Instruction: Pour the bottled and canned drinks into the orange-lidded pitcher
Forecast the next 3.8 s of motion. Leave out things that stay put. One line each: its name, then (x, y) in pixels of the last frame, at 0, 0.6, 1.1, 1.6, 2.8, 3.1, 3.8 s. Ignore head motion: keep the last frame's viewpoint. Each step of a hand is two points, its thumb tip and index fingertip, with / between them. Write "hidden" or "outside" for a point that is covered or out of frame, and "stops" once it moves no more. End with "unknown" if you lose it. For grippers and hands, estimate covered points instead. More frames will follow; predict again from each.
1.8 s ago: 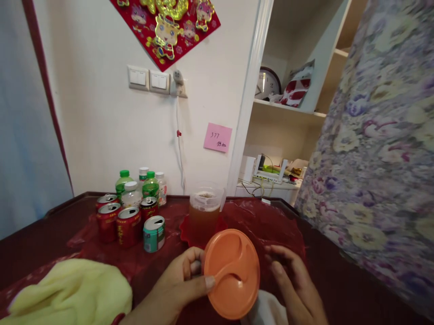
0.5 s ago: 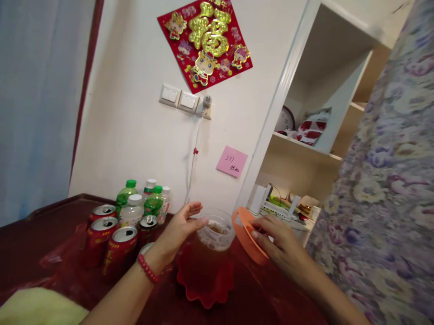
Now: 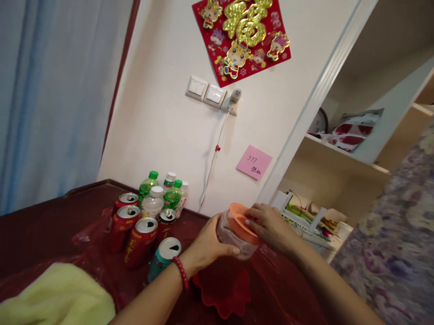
orange pitcher lid: (243, 222) (240, 224) (238, 225) (237, 227) (240, 223) (240, 222) (309, 234)
clear plastic pitcher: (229, 257) (226, 259) (225, 261) (225, 263) (237, 257) (239, 256) (312, 282)
left hand: (242, 255)/(232, 215) (241, 258)/(233, 214) (241, 258)/(233, 216) (242, 258)/(235, 216) (243, 245)/(226, 210) (242, 243)/(224, 211) (318, 269)/(284, 219)
right hand: (245, 219)/(242, 222) (240, 223)/(236, 225) (238, 226)/(229, 223) (236, 226)/(230, 229) (259, 222)/(241, 224) (260, 221)/(244, 220) (336, 240)/(308, 235)

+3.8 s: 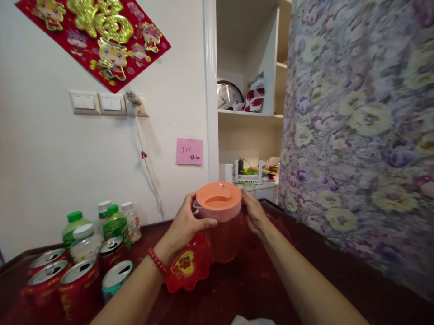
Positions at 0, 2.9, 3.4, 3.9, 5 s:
orange pitcher lid: (218, 197) (241, 214) stops
clear plastic pitcher: (222, 230) (242, 244) stops
left hand: (219, 220)/(205, 195) (87, 220)/(111, 279) (137, 209)/(148, 248) (112, 225)/(141, 255) (118, 322)/(118, 280)
right hand: (243, 189)/(234, 194) (206, 220)/(207, 247) (201, 206)/(202, 234) (206, 230)/(196, 246) (212, 313)/(207, 308)

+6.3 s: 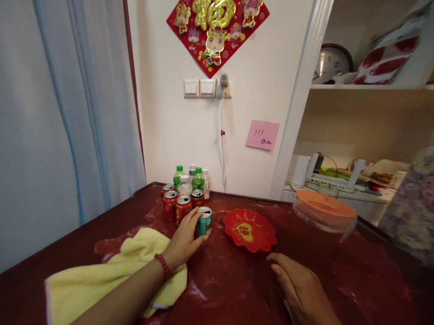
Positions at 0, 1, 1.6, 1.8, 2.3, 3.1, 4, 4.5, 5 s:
teal drink can: (203, 222) (203, 222) (203, 221) (205, 224) (210, 221) (246, 220) stops
left hand: (204, 235)/(205, 213) (201, 234)/(205, 215) (202, 233)/(204, 211) (204, 230)/(197, 207) (213, 220)/(206, 206) (245, 221)/(238, 200) (217, 236)/(216, 218) (215, 240)/(215, 224) (215, 240)/(216, 225)

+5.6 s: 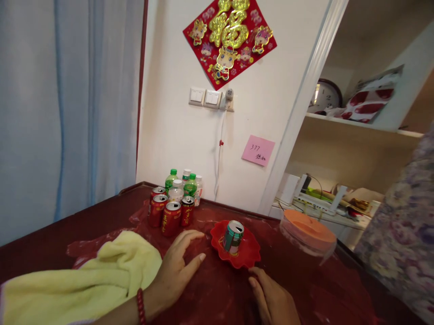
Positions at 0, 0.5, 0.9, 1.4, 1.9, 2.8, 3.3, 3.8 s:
right hand: (252, 279)/(246, 274) (249, 278)/(244, 273) (248, 277)/(242, 274) (247, 274)/(242, 279) (245, 274)/(242, 282) (234, 272)/(239, 274) (250, 272)/(242, 267) (256, 273)/(249, 269)

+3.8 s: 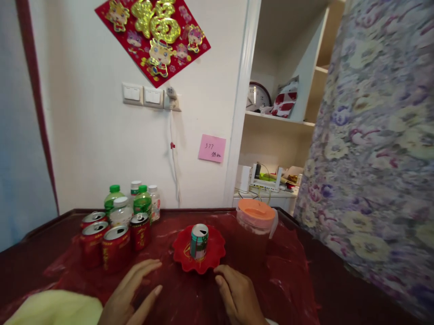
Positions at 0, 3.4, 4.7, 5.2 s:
orange pitcher lid: (256, 210) (242, 201) (230, 211) (226, 213)
clear plastic pitcher: (253, 238) (251, 236) (244, 245) (242, 246)
left hand: (155, 284)/(158, 266) (199, 250)/(200, 230) (198, 242)/(195, 225) (199, 243)/(196, 226)
right hand: (218, 278)/(212, 276) (263, 198)/(262, 205) (252, 204)/(254, 214) (248, 205)/(251, 216)

